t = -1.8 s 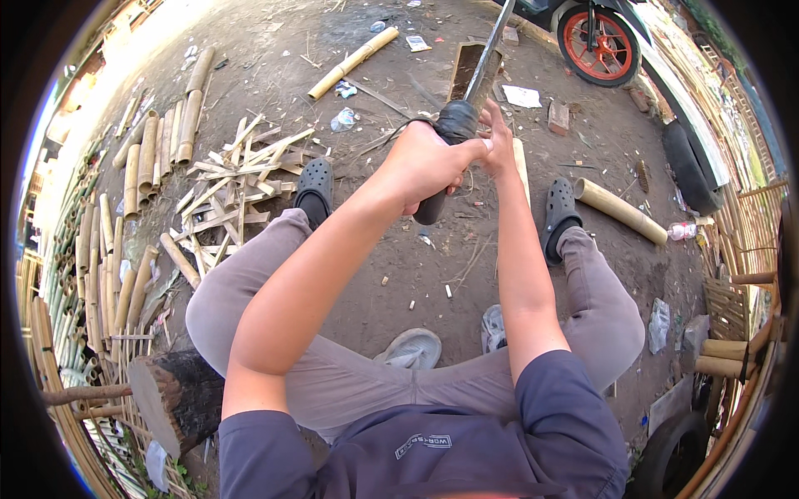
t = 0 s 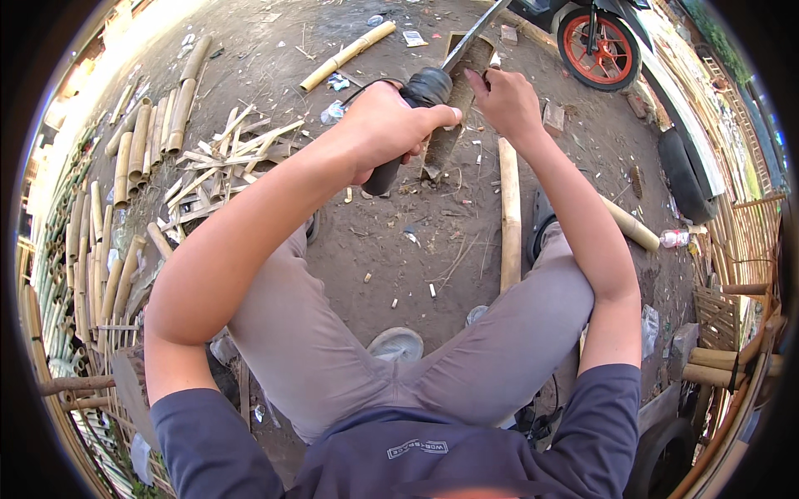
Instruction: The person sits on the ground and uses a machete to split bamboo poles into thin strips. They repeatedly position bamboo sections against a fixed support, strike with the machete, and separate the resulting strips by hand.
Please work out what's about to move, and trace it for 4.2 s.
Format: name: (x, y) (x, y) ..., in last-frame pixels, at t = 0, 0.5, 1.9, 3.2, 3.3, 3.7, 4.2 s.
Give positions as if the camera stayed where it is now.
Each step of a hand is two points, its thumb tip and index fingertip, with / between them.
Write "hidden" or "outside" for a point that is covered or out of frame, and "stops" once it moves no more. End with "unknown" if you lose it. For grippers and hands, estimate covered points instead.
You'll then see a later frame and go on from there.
machete with black handle: (451, 62) (455, 56) (449, 62) (375, 68) (375, 68) (373, 54) (391, 58)
split bamboo section: (452, 106) (454, 98) (459, 81) (444, 57) stops
left hand: (456, 118)/(426, 137) (464, 108)/(432, 119) (469, 112)/(434, 129) (383, 127)/(347, 132) (386, 128)/(349, 132) (387, 104)/(347, 125) (400, 118)/(364, 134)
right hand: (467, 74)/(487, 92) (467, 70)/(488, 88) (464, 66)/(486, 84) (528, 233)/(539, 224) (527, 259)/(540, 249) (499, 255)/(523, 247) (513, 219)/(508, 221)

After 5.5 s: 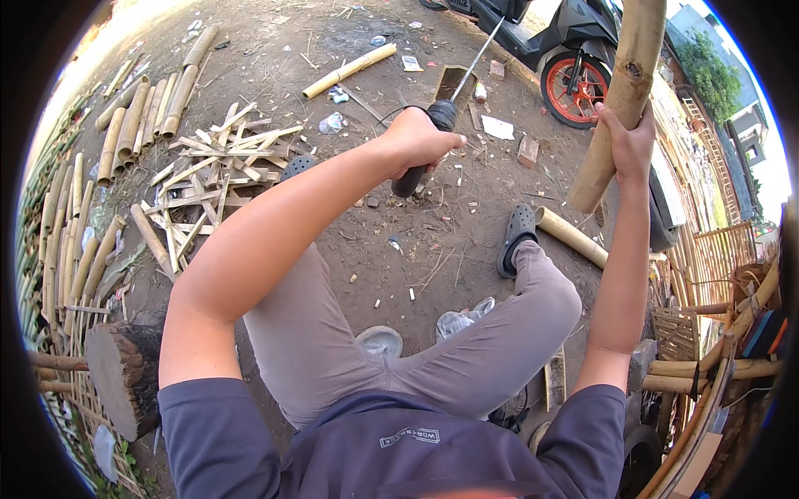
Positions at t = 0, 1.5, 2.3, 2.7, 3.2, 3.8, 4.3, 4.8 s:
thick bamboo pole with a knot: (630, 81) (507, 95) stops
left hand: (464, 143)/(441, 152) (476, 153)/(450, 164) (472, 153)/(447, 164) (471, 144)/(444, 163) stops
right hand: (594, 102)/(610, 95) (470, 105)/(494, 95) stops

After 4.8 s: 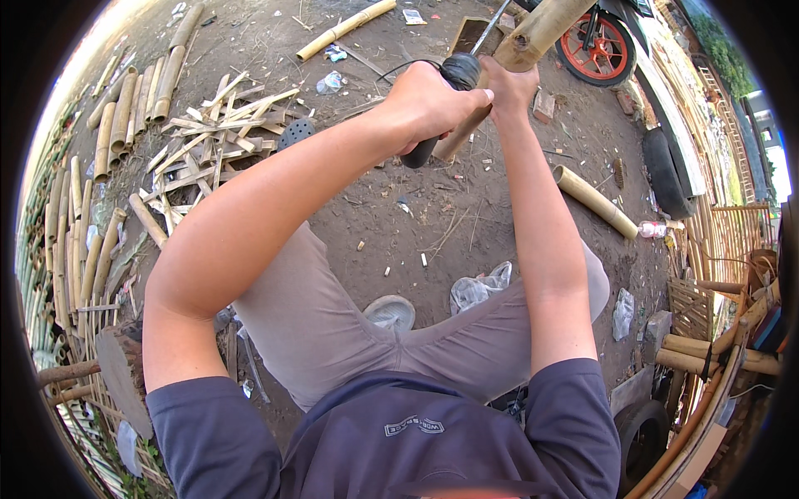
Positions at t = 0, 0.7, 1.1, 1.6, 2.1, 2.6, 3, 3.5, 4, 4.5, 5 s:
machete with black handle: (476, 50) (473, 44) (457, 35) (455, 31) (443, 38) (432, 59) (428, 62) (432, 75) (434, 82) (431, 66) (435, 73)
thick bamboo pole with a knot: (522, 47) (521, 45) (597, 40) (571, 24) (652, 57) (633, 44) (557, 74) (535, 88) (559, 91) (576, 85) (551, 86)
split bamboo section: (471, 40) (471, 40) (471, 40) (471, 40) (471, 40) (471, 40) (471, 40) (471, 40) (464, 75) (464, 74) (468, 82)
left hand: (490, 98)/(456, 120) (481, 99)/(445, 112) (473, 87)/(439, 102) (480, 80)/(444, 92) (465, 83)/(424, 91) (442, 100)/(408, 107) (433, 103)/(404, 108) (406, 116)/(396, 115) (397, 124)/(386, 115) (380, 102)/(376, 90) (391, 104)/(382, 97)
right hand: (480, 55)/(507, 49) (485, 58)/(511, 47) (568, 48)/(599, 43) (595, 45)/(601, 23) (619, 20)/(618, 3) (602, 38)/(608, 37) (550, 98)/(557, 87) (535, 111)/(540, 107) (546, 112)/(553, 106) (557, 97)/(570, 86) (536, 90)/(565, 66)

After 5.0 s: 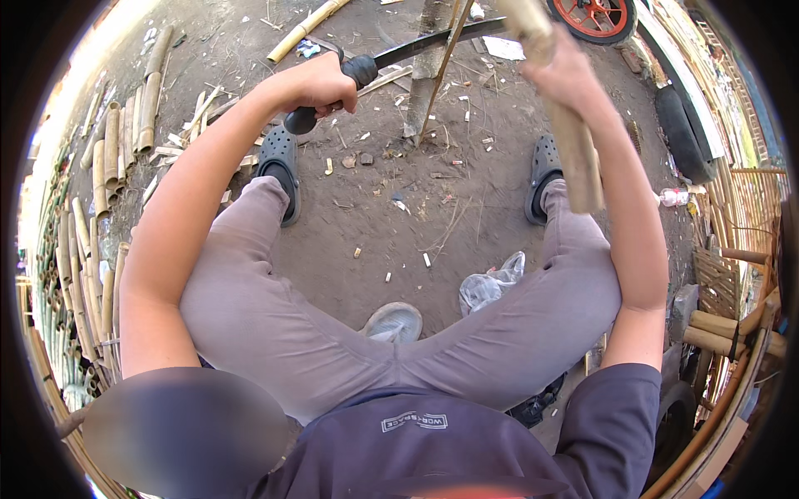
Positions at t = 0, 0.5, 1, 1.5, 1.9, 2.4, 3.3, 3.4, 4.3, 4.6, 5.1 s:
machete with black handle: (393, 56) (399, 57) (398, 62) (377, 76) (387, 110) (394, 100) (383, 105) (387, 106) (394, 119) (380, 107) (395, 107)
thick bamboo pole with a knot: (541, 47) (608, 63) (609, 70) (558, 63) (496, 92) (573, 52) (520, 67) (532, 54) (489, 123) (548, 74) (490, 108)
split bamboo section: (431, 60) (430, 74) (431, 76) (405, 85) (420, 82) (418, 77) (398, 85) (405, 81) (421, 83) (388, 82) (401, 71)
left hand: (348, 104)/(336, 98) (352, 104)/(342, 105) (351, 108)/(344, 102) (340, 117)/(333, 117) (343, 139)/(334, 138) (361, 138)/(349, 137) (351, 143)/(341, 140) (354, 141)/(344, 141) (360, 149)/(353, 149) (355, 146)/(350, 149) (369, 145)/(363, 146)
right hand: (522, 55)/(553, 22) (555, 38)/(593, 10) (580, 13)/outside (527, 33)/(564, 7) (501, 122)/(511, 87) (548, 62)/(569, 50) (495, 94)/(518, 73) (500, 75)/(525, 58) (492, 144)/(504, 113) (528, 88)/(549, 75) (482, 131)/(502, 107)

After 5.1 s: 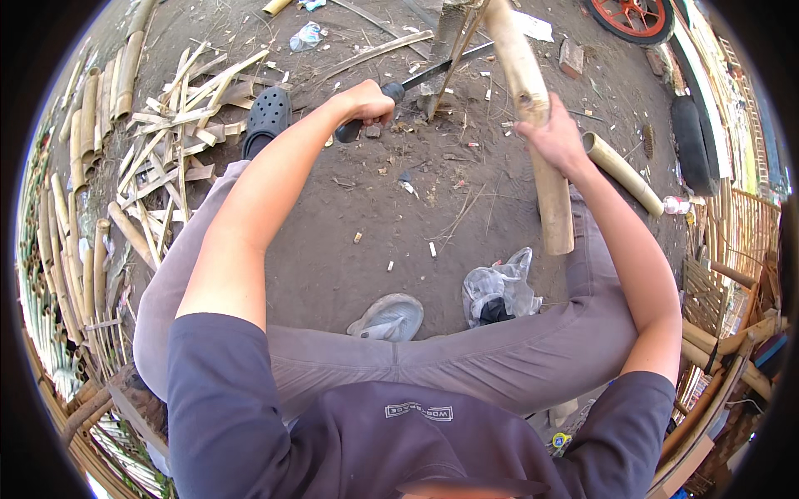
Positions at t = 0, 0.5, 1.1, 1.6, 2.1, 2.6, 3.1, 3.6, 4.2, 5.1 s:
machete with black handle: (419, 79) (423, 97) (397, 100) (400, 101) (404, 105) (406, 123) (412, 122) (410, 126) (415, 125) (397, 129)
thick bamboo pole with a knot: (531, 100) (511, 124) (499, 124) (591, 61) (571, 106) (562, 134) (638, 163) (543, 160) (531, 183) (524, 139)
split bamboo section: (448, 45) (488, 55) (427, 50) (418, 40) (432, 48) (464, 51) (483, 42) (484, 37) (477, 70) (468, 72)
left hand: (384, 118)/(376, 118) (379, 125)/(372, 124) (358, 134)/(349, 133) (363, 141)/(354, 141) (370, 142)/(362, 142) (375, 155)/(370, 156) (382, 157)/(377, 157) (381, 160)/(369, 153) (386, 166)/(382, 167) (370, 164)/(355, 157)
right hand: (519, 124)/(542, 100) (510, 147)/(526, 121) (504, 153)/(518, 126) (562, 63)/(593, 46) (539, 119)/(556, 109) (538, 149)/(546, 144) (613, 164)/(618, 165) (523, 175)/(535, 168) (520, 194)/(538, 192) (485, 84)/(494, 88)

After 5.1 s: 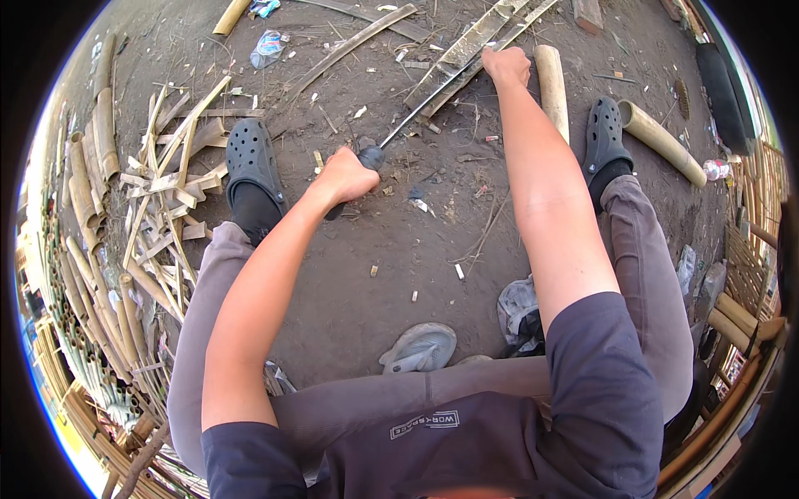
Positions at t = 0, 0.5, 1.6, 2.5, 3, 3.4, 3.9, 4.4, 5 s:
machete with black handle: (395, 132) (401, 137) (385, 106) (371, 166) (436, 187) (448, 155) (422, 148) (386, 104) hidden
split bamboo section: (464, 52) (464, 52) (470, 25) (532, 160) (532, 160) (532, 160) (459, 66) (434, 74) (434, 74)
thin bamboo strip: (489, 57) (486, 48) (674, 102) (651, 24) (608, 27) (591, 48) (693, 103) (728, 115) (406, 65)
left hand: (370, 183)/(353, 175) (387, 194)/(376, 196) (367, 176)/(357, 177) (306, 216)/(302, 198) (365, 212)/(365, 195) (386, 174)/(387, 163) (379, 173)/(379, 165) (306, 154)/(300, 136) unknown
right hand: (491, 55)/(503, 56) (491, 43)/(504, 42) (621, 67)/(600, 47) (613, 43)/(602, 49) (595, 23)/(580, 31) (582, 30)/(577, 50) (689, 80)/(663, 89) (726, 107)/(690, 98) (379, 80)/(390, 68)

